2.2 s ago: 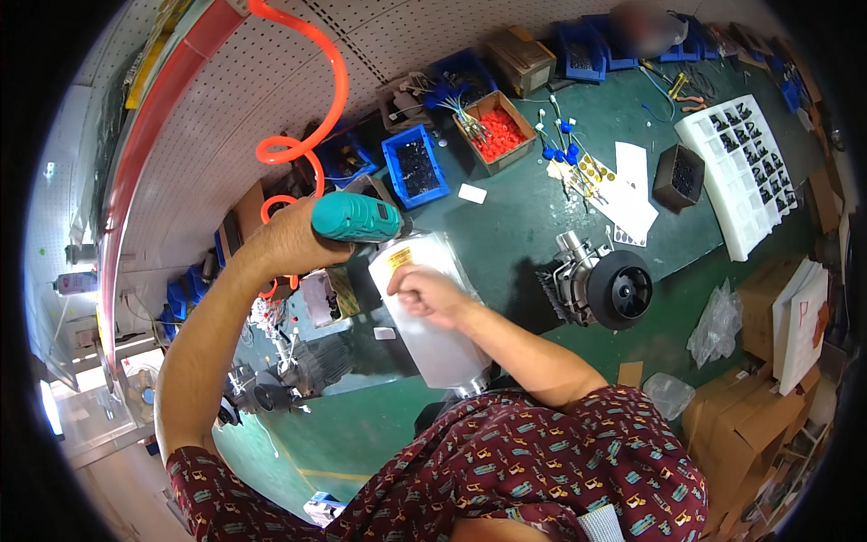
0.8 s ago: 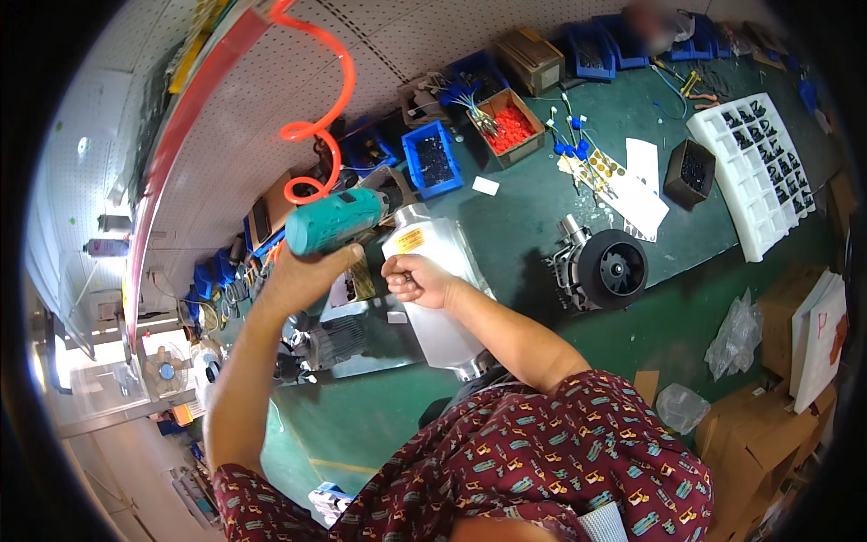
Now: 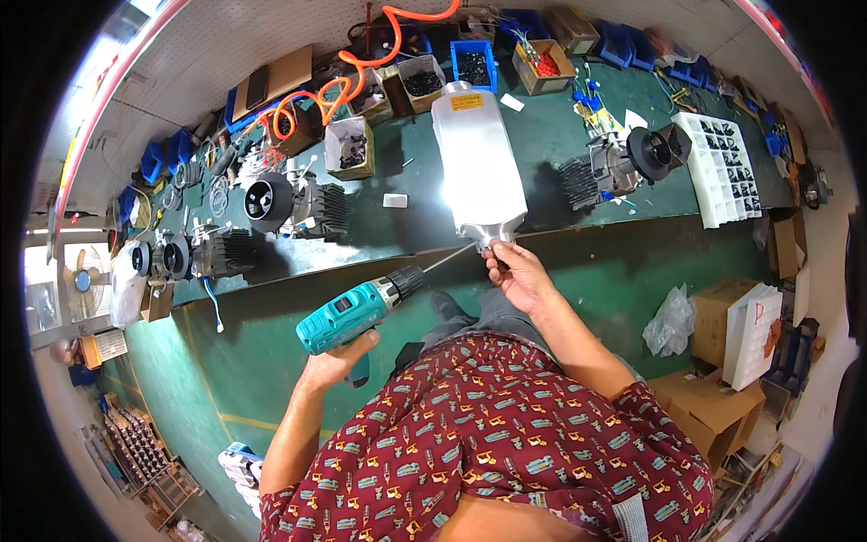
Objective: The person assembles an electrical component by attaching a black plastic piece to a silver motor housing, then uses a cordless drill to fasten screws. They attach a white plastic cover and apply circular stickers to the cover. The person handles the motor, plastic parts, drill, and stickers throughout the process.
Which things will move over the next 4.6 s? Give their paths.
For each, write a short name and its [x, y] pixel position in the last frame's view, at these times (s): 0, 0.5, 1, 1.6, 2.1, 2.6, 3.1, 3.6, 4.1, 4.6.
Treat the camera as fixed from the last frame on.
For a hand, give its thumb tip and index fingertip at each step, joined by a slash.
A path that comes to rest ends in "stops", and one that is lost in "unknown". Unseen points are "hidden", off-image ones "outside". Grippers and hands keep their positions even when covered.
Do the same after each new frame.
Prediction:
teal cordless drill: [352, 316] [349, 331] [367, 315] [396, 273] [455, 218] [456, 223] [449, 212] [433, 205] [431, 213] [404, 240]
left hand: [374, 337]/[373, 319] [366, 352]/[364, 339] [388, 328]/[385, 319] [407, 299]/[407, 271] [441, 260]/[427, 240] [437, 269]/[425, 246] [430, 243]/[423, 219] [422, 237]/[424, 213] [429, 246]/[420, 223] [417, 279]/[417, 242]
right hand: [498, 247]/[493, 246] [463, 254]/[460, 261] [456, 242]/[449, 239] [503, 236]/[494, 255] [518, 221]/[519, 236] [515, 231]/[516, 243] [498, 240]/[504, 252] [490, 245]/[496, 258] [490, 244]/[495, 259] [523, 257]/[515, 251]

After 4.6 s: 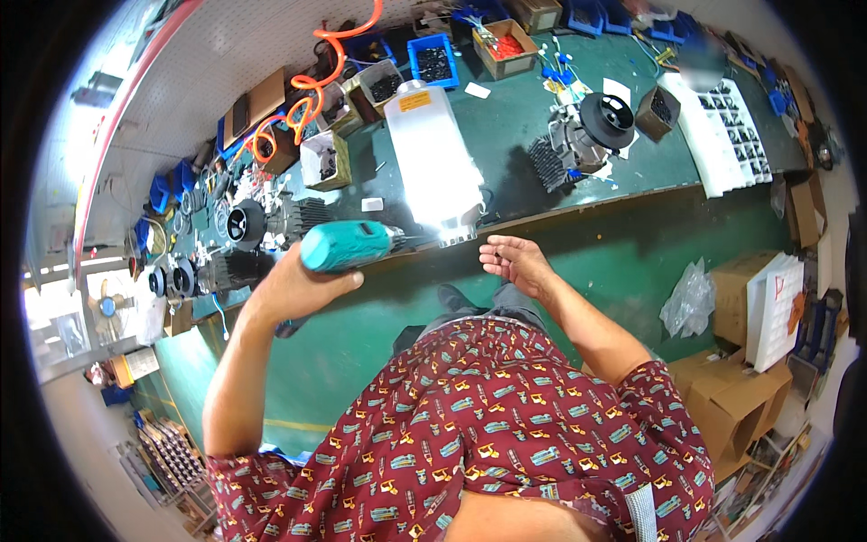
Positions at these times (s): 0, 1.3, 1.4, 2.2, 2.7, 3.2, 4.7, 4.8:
teal cordless drill: [348, 247] [391, 253] [411, 236] [462, 191] [410, 225] [316, 222] [343, 53] [345, 54]
left hand: [361, 281]/[362, 246] [398, 285]/[397, 265] [409, 269]/[408, 249] [437, 233]/[440, 207] [416, 264]/[413, 245] [352, 258]/[355, 239] [349, 99]/[348, 98] [351, 98]/[349, 96]
right hand: [497, 246]/[490, 240] [487, 223]/[484, 221] [483, 219]/[479, 213] [518, 222]/[511, 215] [512, 184]/[503, 178] [479, 165]/[470, 164] [434, 69]/[428, 69] [441, 66]/[437, 65]

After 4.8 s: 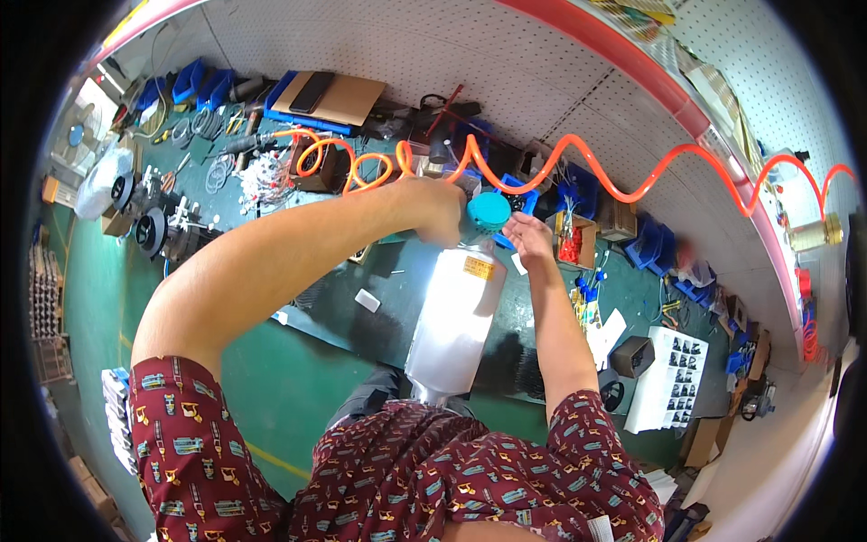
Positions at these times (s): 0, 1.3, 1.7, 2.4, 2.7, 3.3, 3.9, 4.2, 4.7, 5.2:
teal cordless drill: [486, 213] [388, 329] [374, 326] [368, 332] stops
sheet of gold round stickers: [596, 332] [596, 332] [596, 332] [596, 332] [596, 332] [596, 332] [596, 332] [596, 332] [577, 330] [670, 352]
left hand: [445, 240]/[438, 221] [364, 339]/[367, 308] [362, 339]/[362, 314] [402, 390]/[413, 379] [404, 379]/[438, 386] [368, 369]/[378, 371] [374, 356]/[378, 357] [364, 353]/[366, 354] [343, 389]/[343, 391] [434, 328]/[427, 295]
right hand: [514, 221]/[510, 214] [493, 232]/[490, 237] [494, 233]/[491, 236] [474, 225]/[476, 228] [480, 219]/[481, 213] [527, 279]/[530, 269] [488, 385]/[485, 376] [540, 419]/[535, 417] [581, 346]/[588, 352] [677, 350]/[681, 345]

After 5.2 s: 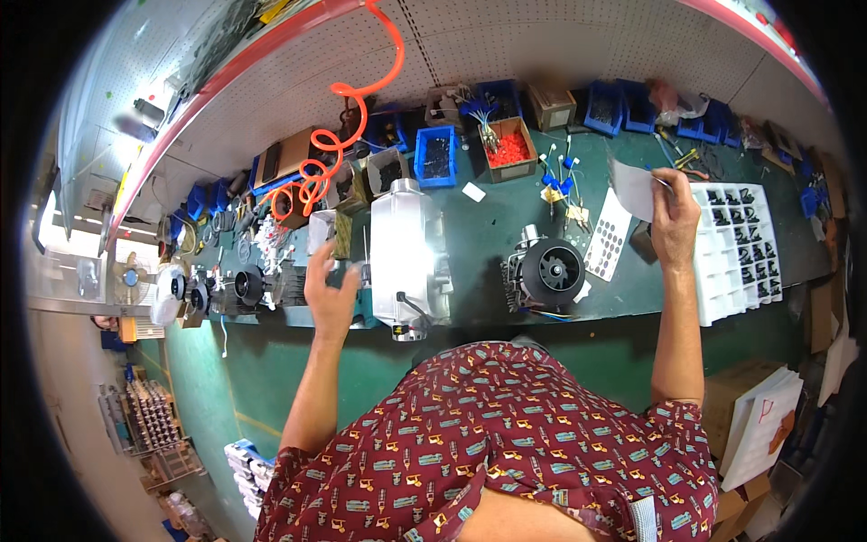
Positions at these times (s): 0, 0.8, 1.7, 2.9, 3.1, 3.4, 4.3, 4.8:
sheet of gold round stickers: [634, 188] [392, 255] [375, 305] [349, 284] [351, 327] [371, 321] [389, 296] [386, 289]
gold round sticker: hidden hidden [385, 279] [431, 272] [434, 268] [437, 267] [422, 275] hidden
left hand: [353, 268]/[333, 245] [389, 286]/[389, 280] [378, 301]/[374, 282] [333, 299]/[333, 296] [335, 322]/[333, 315] [369, 337]/[372, 301] [393, 312]/[410, 273] [398, 305]/[419, 270]
right hand: [657, 185]/[656, 175] [411, 231]/[399, 208] [388, 273]/[387, 272] [428, 270]/[437, 260] [431, 270]/[439, 263] [436, 269]/[444, 263] [430, 267]/[441, 259] [457, 290]/[464, 290]

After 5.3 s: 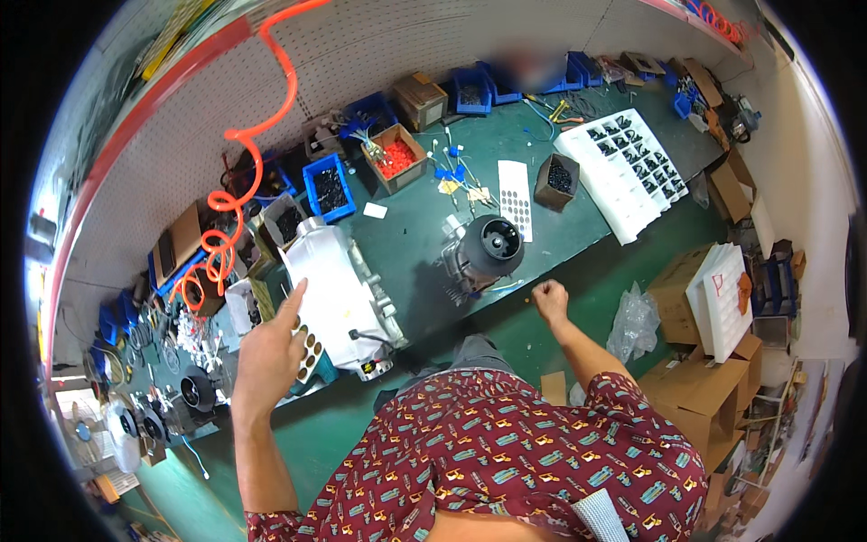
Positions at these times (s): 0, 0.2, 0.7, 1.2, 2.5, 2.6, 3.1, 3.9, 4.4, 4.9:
sheet of gold round stickers: [303, 346] [320, 241] [474, 180] stops
sheet of holographic round stickers: [515, 199] [525, 198] [531, 188] [480, 133] [266, 303] [265, 302] [283, 300] [291, 313] [260, 361] [268, 363]
holographic round sticker: hidden hidden hidden hidden hidden hidden [332, 261] [328, 270] [361, 272] [359, 274]
left hand: [300, 337]/[302, 283] [328, 254]/[314, 199] [412, 206]/[391, 170] [392, 204]/[407, 200] [302, 280]/[313, 283] [305, 278]/[317, 282] [308, 284]/[299, 264] [323, 301]/[324, 277] [270, 362]/[269, 346] [283, 363]/[283, 350]
right hand: [537, 288]/[539, 292] [525, 244]/[537, 237] [517, 229]/[523, 226] [508, 195]/[501, 186] [319, 273]/[322, 272] [318, 273]/[323, 271] [332, 257]/[333, 264] [327, 267]/[329, 249] [355, 275]/[359, 262] [353, 278]/[358, 264]

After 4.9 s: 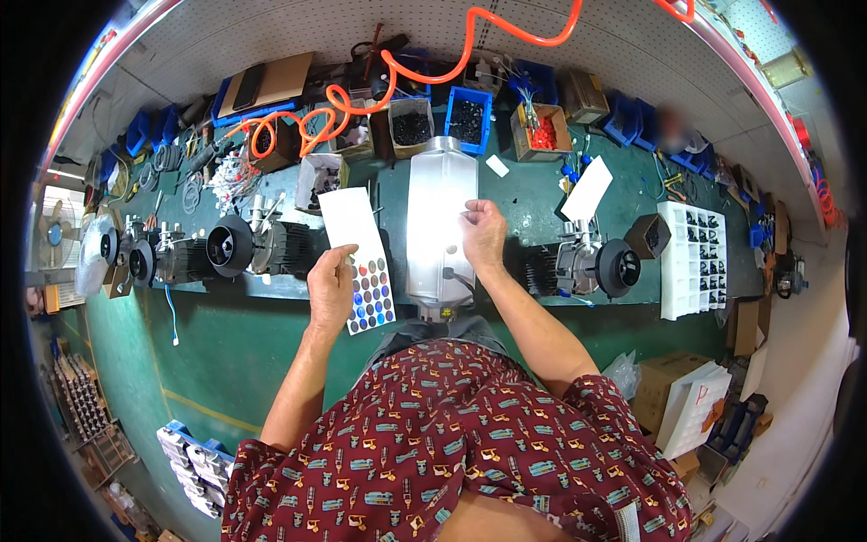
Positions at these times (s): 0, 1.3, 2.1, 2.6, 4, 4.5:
silver motor housing: [442, 226] [442, 226] [442, 226] [442, 226] [444, 230] [365, 258]
sheet of holographic round stickers: [358, 260] [363, 264] [365, 253] [539, 173] hidden hidden
gold round sticker: [451, 249] [451, 249] [451, 249] hidden hidden [342, 252]
holographic round sticker: [466, 215] [466, 221] hidden hidden hidden [365, 233]
left hand: [344, 262]/[352, 248] [351, 263]/[355, 250] [354, 255]/[359, 243] [473, 227]/[462, 154] [398, 301]/[430, 293] [267, 314]/[258, 296]
right hand: [459, 217]/[469, 206] [459, 219]/[468, 213] [455, 219]/[467, 208] [560, 241]/[562, 216] [437, 139]/[443, 140] [430, 166]/[428, 181]

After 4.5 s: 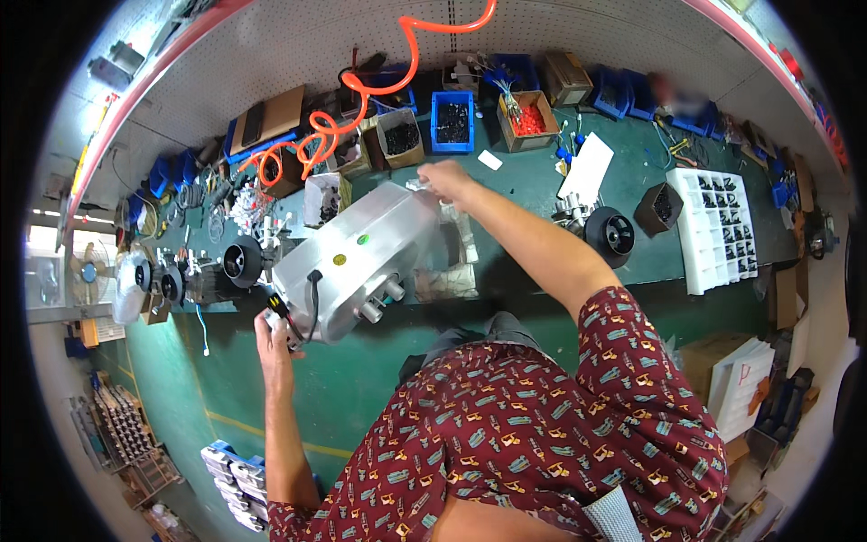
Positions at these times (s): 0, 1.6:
silver motor housing: [355, 260] [424, 149]
left hand: [278, 319]/[272, 306] [411, 104]/[410, 81]
right hand: [417, 170]/[420, 185] [494, 154]/[504, 163]

